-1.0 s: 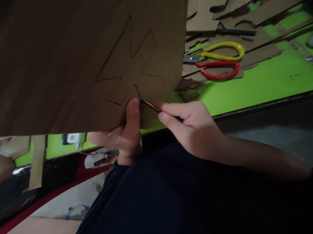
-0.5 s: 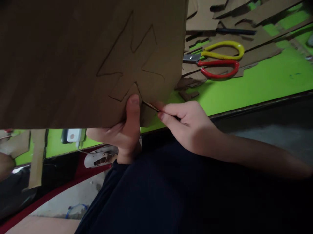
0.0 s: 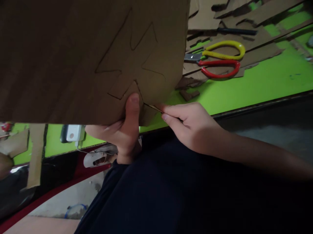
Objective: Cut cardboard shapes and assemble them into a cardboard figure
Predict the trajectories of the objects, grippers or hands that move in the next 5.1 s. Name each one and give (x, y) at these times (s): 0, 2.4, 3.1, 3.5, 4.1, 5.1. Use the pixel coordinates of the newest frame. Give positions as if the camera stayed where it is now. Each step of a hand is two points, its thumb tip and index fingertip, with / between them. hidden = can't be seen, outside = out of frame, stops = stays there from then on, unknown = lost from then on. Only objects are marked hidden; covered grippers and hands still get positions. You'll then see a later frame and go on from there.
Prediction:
cardboard sheet with drawn outlines: (100, 57) hidden (114, 57) (118, 57) (104, 54) hidden
yellow craft knife: (158, 110) (158, 116) (155, 114) (157, 116) (155, 113) (157, 115)
right hand: (162, 115)/(152, 119) (170, 125)/(152, 112) (160, 121)/(145, 112) (166, 122)/(154, 116) (171, 119)/(153, 109) (173, 125)/(157, 111)

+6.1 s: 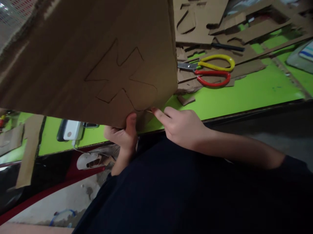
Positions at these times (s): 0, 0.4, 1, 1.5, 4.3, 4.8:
cardboard sheet with drawn outlines: (100, 60) (103, 63) (103, 63) (103, 64) (95, 70) (94, 67)
yellow craft knife: (153, 112) (156, 115) (156, 114) (162, 112) (161, 100) (160, 97)
left hand: (133, 113)/(125, 114) (139, 114)/(131, 118) (139, 114)/(130, 117) (140, 115)/(130, 117) (138, 116)/(127, 117) (136, 115)/(126, 116)
right hand: (167, 122)/(152, 108) (172, 123)/(156, 110) (171, 122)/(155, 109) (173, 117)/(159, 106) (178, 106)/(169, 100) (171, 98)/(166, 98)

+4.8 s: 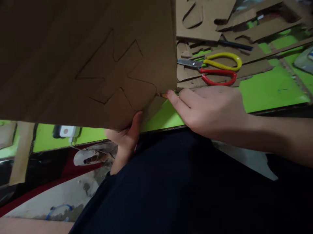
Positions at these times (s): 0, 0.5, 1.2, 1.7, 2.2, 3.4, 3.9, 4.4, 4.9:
cardboard sheet with drawn outlines: (93, 60) (90, 46) (118, 7) (129, 47) (118, 43) (110, 50) (113, 50) (108, 52) (107, 54)
yellow craft knife: (164, 96) (165, 84) (166, 67) (166, 89) (156, 85) (153, 88) (154, 90) stops
left hand: (137, 114)/(126, 114) (113, 114)/(105, 110) (123, 85)/(112, 97) (136, 91)/(117, 105) (132, 95)/(118, 113) (130, 94)/(117, 104) (132, 97)/(121, 103) (136, 96)/(118, 100) (132, 99)/(110, 101)
right hand: (176, 97)/(170, 97) (181, 89)/(165, 80) (173, 86)/(148, 62) (176, 102)/(158, 83) (183, 103)/(154, 79) (178, 105)/(155, 86) (171, 104)/(152, 89) (172, 107)/(156, 90) (175, 108)/(154, 84)

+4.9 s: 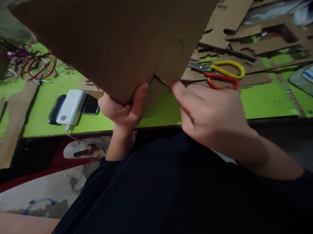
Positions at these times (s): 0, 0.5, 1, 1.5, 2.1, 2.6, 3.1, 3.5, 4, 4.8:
cardboard sheet with drawn outlines: (125, 39) (124, 42) (124, 44) (125, 46) (121, 46) (120, 44) (125, 31) (123, 29) (114, 45) (122, 47)
yellow craft knife: (165, 84) (164, 85) (165, 85) (165, 85) (163, 84) (165, 83) (165, 83) (167, 84) (166, 93) (169, 92)
left hand: (141, 89)/(117, 89) (141, 85)/(117, 91) (141, 88)/(114, 88) (144, 85)/(116, 92) (143, 83)/(118, 91) (140, 82)/(118, 80) (142, 82)/(124, 95) (141, 86)/(124, 87) (140, 103)/(126, 103) (142, 102)/(130, 105)
right hand: (183, 103)/(164, 78) (185, 105)/(165, 81) (184, 103)/(165, 83) (187, 99)/(164, 81) (183, 98)/(162, 79) (187, 96)/(165, 78) (186, 96)/(165, 83) (184, 95)/(168, 81) (183, 100)/(166, 90) (189, 98)/(170, 89)

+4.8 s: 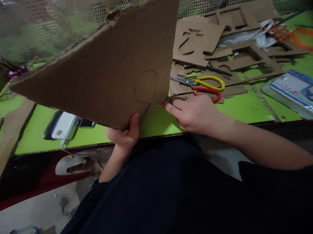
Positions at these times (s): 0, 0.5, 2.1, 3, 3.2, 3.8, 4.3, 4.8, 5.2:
cardboard sheet with drawn outlines: (117, 70) (111, 69) (151, 117) (155, 115) (155, 114) (153, 111) (155, 110) stops
yellow craft knife: (160, 105) (160, 104) (194, 94) (175, 133) (174, 134) (175, 135) (174, 134) stops
right hand: (179, 110)/(162, 102) (177, 111)/(160, 101) (179, 109)/(190, 107) (181, 142)/(176, 128) (181, 144)/(175, 131) (180, 145)/(178, 128) (183, 150)/(175, 133) (180, 147)/(176, 142) (178, 145)/(174, 139)

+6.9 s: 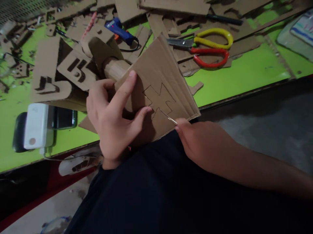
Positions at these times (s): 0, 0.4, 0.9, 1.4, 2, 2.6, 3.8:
yellow craft knife: (174, 122) (171, 120) (171, 121) (172, 122) (186, 127) (185, 122) (185, 119)
right hand: (181, 131)/(178, 133) (178, 127)/(177, 129) (181, 129)/(178, 132) (180, 129)/(179, 133) (196, 137)/(193, 137) (194, 128)/(184, 116) (207, 136)/(202, 127)

